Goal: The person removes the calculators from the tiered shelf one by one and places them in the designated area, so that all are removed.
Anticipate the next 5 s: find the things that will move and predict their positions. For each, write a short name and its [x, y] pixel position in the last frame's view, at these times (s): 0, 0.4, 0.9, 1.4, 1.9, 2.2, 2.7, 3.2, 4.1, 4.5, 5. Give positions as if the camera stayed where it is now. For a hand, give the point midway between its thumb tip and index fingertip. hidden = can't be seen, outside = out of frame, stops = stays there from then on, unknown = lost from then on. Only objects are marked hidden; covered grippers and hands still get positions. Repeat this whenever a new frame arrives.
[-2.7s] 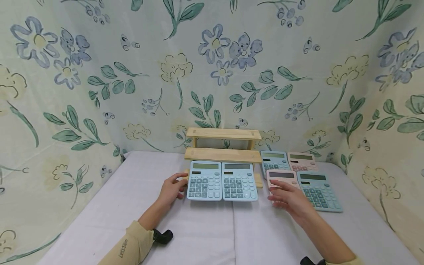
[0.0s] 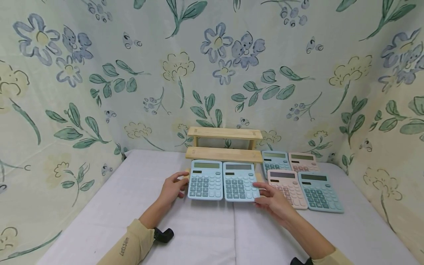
light blue calculator: [241, 182] [243, 184] [249, 186] [259, 188] [274, 193] [280, 195] [293, 201] [309, 208] [332, 220] [338, 222] [343, 225]
right hand: [258, 192] [260, 194] [267, 196] [279, 200] [294, 205] [301, 208] [316, 215] [333, 220] [357, 234] [362, 239] [369, 244]

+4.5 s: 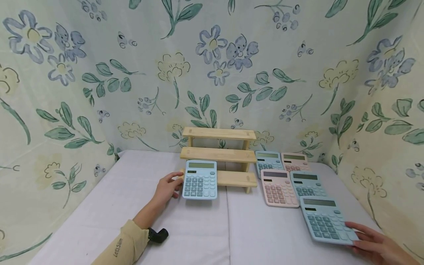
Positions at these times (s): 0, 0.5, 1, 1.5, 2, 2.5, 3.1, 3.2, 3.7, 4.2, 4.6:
right hand: [351, 234] [357, 240] [356, 240] [355, 240] [356, 239] [350, 226] [331, 213] [328, 210] [310, 203] [291, 196] [277, 192]

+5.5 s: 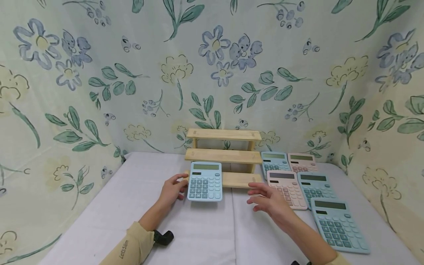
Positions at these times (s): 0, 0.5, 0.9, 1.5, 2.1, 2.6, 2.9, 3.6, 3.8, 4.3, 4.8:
light blue calculator: [205, 181] [205, 181] [205, 181] [205, 181] [205, 182] [205, 181] [205, 183] [215, 187] [220, 187] [235, 193] [251, 198]
right hand: [253, 191] [244, 188] [237, 187] [226, 187] [222, 188] [222, 189] [222, 191] [234, 194] [239, 195] [255, 201] [270, 208]

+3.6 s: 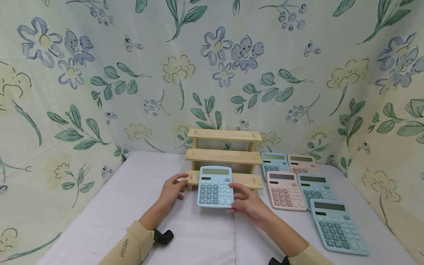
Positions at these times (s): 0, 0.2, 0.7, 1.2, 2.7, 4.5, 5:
light blue calculator: [215, 187] [220, 188] [235, 193] [250, 199] [283, 217] [300, 221] [298, 222]
right hand: [234, 195] [239, 196] [255, 202] [270, 208] [306, 229] [330, 241] [329, 264]

